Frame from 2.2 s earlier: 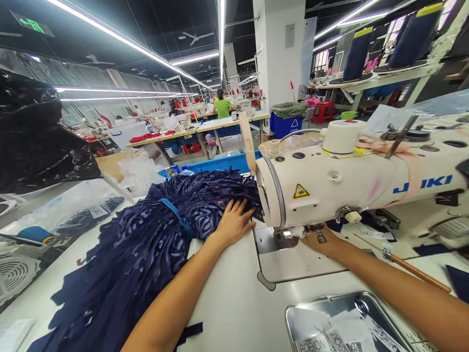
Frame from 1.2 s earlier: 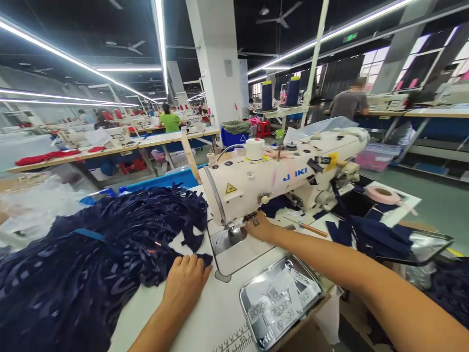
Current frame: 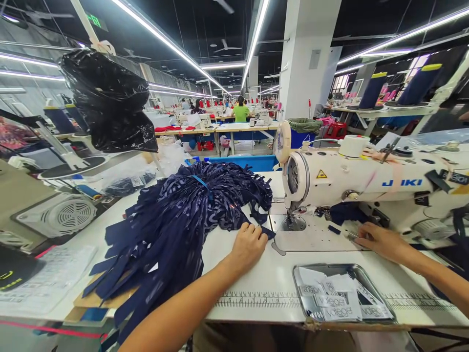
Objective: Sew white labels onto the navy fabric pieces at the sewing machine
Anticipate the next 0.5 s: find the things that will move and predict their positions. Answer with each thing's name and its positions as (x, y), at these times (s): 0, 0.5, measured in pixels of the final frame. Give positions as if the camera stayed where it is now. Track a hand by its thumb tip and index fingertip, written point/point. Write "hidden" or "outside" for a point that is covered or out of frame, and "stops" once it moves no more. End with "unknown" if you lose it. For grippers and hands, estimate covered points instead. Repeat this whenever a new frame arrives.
right hand: (352, 239)/(361, 243) (278, 228)/(282, 233)

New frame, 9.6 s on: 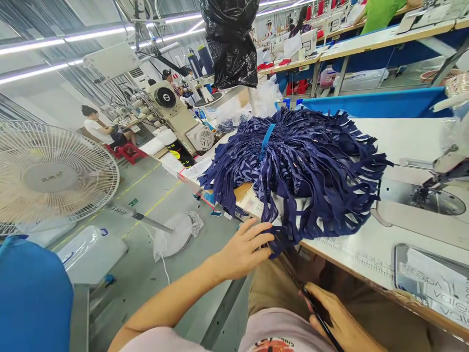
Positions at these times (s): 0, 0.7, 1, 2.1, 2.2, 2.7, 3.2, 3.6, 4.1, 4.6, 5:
large black-handled scissors: (308, 298) (308, 289) (304, 286) (310, 282) (312, 277) (324, 284) (322, 280) (325, 279) (325, 273) (326, 284) (334, 296)
left hand: (265, 252)/(269, 253) (264, 253)/(270, 258) (279, 249)/(286, 239) (277, 239)/(279, 246) (283, 239)/(286, 241) (298, 243)/(293, 246) (300, 251)/(303, 239) (303, 234)/(303, 235) (290, 239)/(296, 238) (299, 255)/(311, 235) (309, 252)/(303, 256)
right hand: (308, 316)/(299, 291) (302, 298)/(298, 296) (296, 296)/(298, 295) (305, 289)/(304, 293) (309, 284)/(299, 280) (325, 294)/(307, 281) (328, 290)/(307, 285) (325, 291)/(311, 289) (324, 282)/(309, 282) (327, 294)/(306, 279) (333, 308)/(317, 304)

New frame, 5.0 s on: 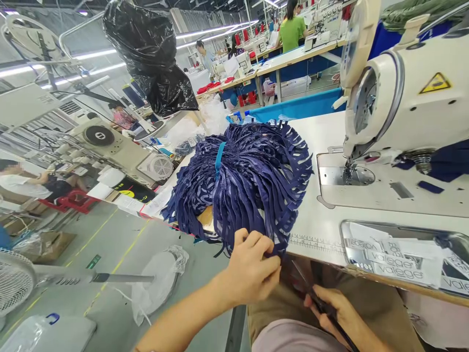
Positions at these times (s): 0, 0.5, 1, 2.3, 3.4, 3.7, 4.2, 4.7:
bundle of navy fabric strips tied with a blue band: (242, 183) (241, 183) (239, 186) (241, 186) (242, 192) (241, 190) stops
left hand: (276, 264)/(273, 269) (273, 269)/(276, 274) (266, 286)/(266, 292) (276, 259)/(272, 263) (274, 271)/(277, 275) (277, 266)/(285, 243) (272, 275)/(270, 279) (278, 282)/(277, 270)
right hand: (313, 311)/(304, 310) (322, 301)/(301, 296) (307, 327)/(307, 323) (305, 298)/(297, 299) (306, 306)/(305, 307) (316, 299)/(300, 299) (315, 320)/(308, 314) (319, 306)/(302, 300)

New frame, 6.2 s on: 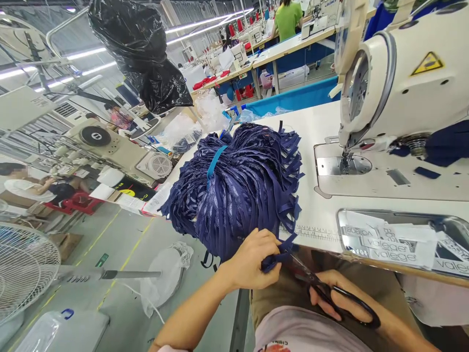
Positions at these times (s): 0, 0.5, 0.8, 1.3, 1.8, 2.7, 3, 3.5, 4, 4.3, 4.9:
bundle of navy fabric strips tied with a blue band: (234, 187) (239, 194) (240, 195) (238, 195) (238, 194) (239, 196) (239, 195) (237, 197) (235, 200) (235, 203) (235, 206)
large black-handled scissors: (322, 286) (319, 312) (321, 301) (326, 294) (331, 291) (326, 282) (325, 282) (314, 287) (315, 296) (306, 296) (323, 289)
left hand: (275, 264)/(275, 266) (264, 296)/(265, 299) (269, 309)/(269, 292) (285, 258)/(284, 264) (290, 262)/(286, 267) (290, 257)/(292, 256) (285, 251)/(288, 249) (273, 252)/(273, 254) (262, 277)/(258, 276) (266, 286)/(266, 265) (285, 269)/(284, 274)
right hand: (331, 293)/(314, 307) (313, 335)/(319, 332) (324, 316)/(313, 313) (327, 312)/(319, 310) (329, 303)/(323, 308) (339, 296)/(316, 297) (331, 288)/(312, 290) (309, 302)/(305, 297) (311, 316)/(312, 310) (302, 310)/(300, 307) (323, 303)/(312, 295)

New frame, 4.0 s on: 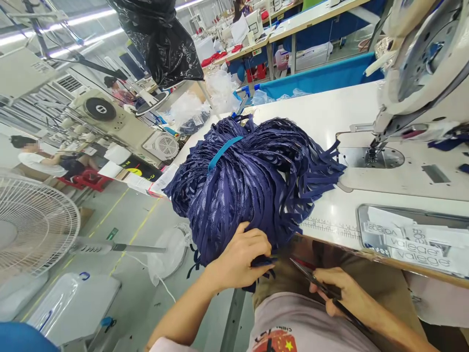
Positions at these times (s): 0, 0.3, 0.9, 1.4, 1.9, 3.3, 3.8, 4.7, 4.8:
large black-handled scissors: (321, 286) (312, 286) (331, 281) (332, 270) (328, 269) (331, 271) (322, 276) (329, 271) (327, 274)
left hand: (270, 264)/(266, 263) (274, 273)/(275, 254) (297, 260)/(295, 264) (297, 245)/(304, 226) (296, 244)/(302, 232) (302, 238)/(301, 236) (282, 250)/(278, 250) (289, 238)/(294, 242) (289, 237)/(292, 242)
right hand: (315, 305)/(316, 299) (307, 298)/(304, 295) (331, 294)/(317, 285) (335, 279)/(316, 273) (321, 283)/(320, 281) (337, 276)/(316, 281) (328, 281)/(310, 284) (335, 290)/(317, 281) (336, 291)/(315, 285)

